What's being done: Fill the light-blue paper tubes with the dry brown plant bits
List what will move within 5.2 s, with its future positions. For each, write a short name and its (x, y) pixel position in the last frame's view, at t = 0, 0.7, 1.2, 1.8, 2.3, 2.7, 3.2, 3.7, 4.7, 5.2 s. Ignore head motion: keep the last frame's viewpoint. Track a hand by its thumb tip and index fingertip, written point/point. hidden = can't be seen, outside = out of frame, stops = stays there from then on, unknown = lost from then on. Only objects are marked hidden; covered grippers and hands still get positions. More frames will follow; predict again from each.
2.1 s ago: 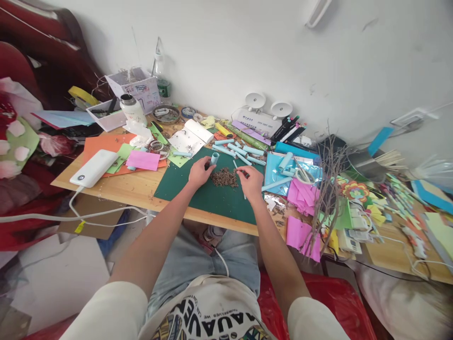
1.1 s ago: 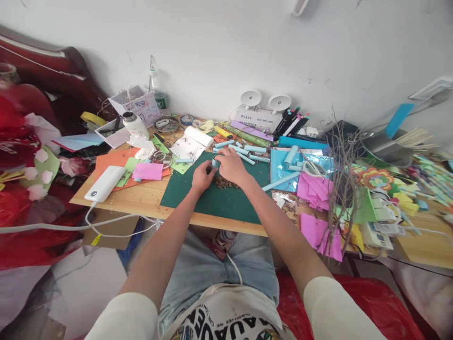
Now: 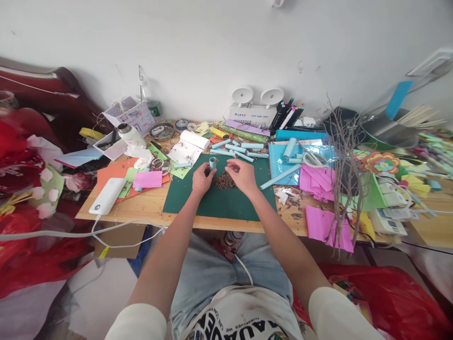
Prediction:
thin translucent white stick: (234, 173) (234, 173) (234, 173) hidden hidden hidden (246, 178) (222, 129) (212, 150) (206, 155)
right hand: (227, 168)/(226, 162) (234, 172)/(230, 171) (237, 170)/(234, 169) (229, 158)/(226, 156) (222, 159)/(214, 157) (225, 160)/(216, 161) (249, 183)/(250, 183) (223, 140)/(223, 143) (217, 155)/(218, 163) (216, 157)/(218, 164)

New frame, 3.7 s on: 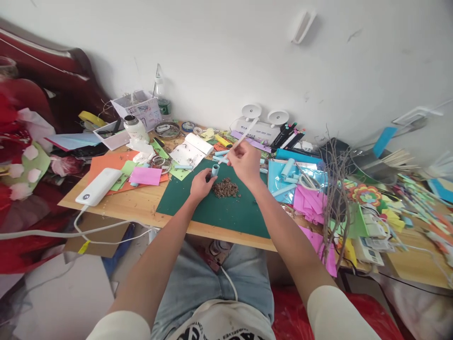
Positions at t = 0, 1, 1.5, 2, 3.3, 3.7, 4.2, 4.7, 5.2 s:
thin translucent white stick: (240, 140) (224, 156) (216, 161) (228, 157) (226, 156) (228, 153) (220, 155) (230, 155) (231, 156)
right hand: (231, 149)/(230, 152) (222, 162)/(221, 170) (220, 164)/(220, 171) (222, 163)/(220, 170) (221, 162)/(217, 164) (222, 162)/(218, 163) (220, 162)/(217, 161) (223, 162)/(218, 162) (225, 162)/(219, 161)

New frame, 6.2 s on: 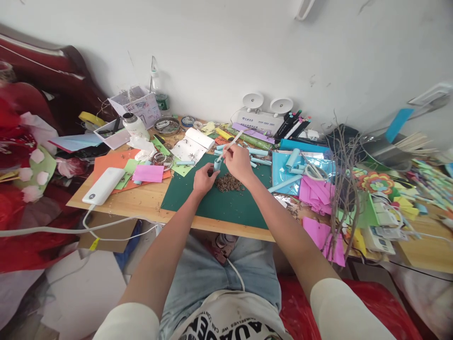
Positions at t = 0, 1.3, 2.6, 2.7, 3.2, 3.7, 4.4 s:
thin translucent white stick: (231, 144) (230, 146) (218, 153) (219, 155) (229, 146) (215, 157) (218, 153)
right hand: (226, 153)/(220, 154) (224, 156)/(219, 157) (222, 157)/(218, 160) (221, 156)/(216, 158) (224, 155)/(220, 157) (220, 157)/(215, 161) (221, 156)/(219, 160)

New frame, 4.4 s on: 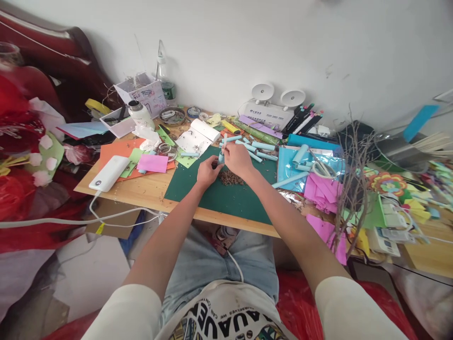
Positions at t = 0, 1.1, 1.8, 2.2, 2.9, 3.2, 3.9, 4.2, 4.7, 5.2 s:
thin translucent white stick: (224, 144) (251, 187) (252, 194) stops
right hand: (226, 149)/(224, 153) (252, 178)/(250, 177) (246, 168)/(242, 168) (243, 172)/(235, 171) (243, 168)/(242, 169) (244, 166)/(244, 167) (240, 167)/(242, 170) (239, 164)/(239, 166) (225, 149)/(223, 147) (229, 153)/(221, 151)

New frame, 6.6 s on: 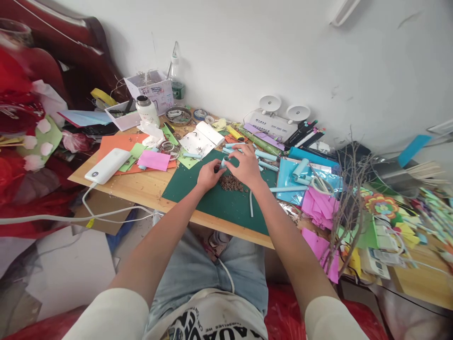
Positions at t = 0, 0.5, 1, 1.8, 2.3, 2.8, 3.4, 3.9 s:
right hand: (225, 162)/(227, 161) (241, 157)/(238, 159) (242, 174)/(240, 172) (243, 173)/(241, 173) (237, 156)/(237, 157) (230, 159)/(224, 158) (237, 174)/(234, 168) (241, 174)/(236, 172)

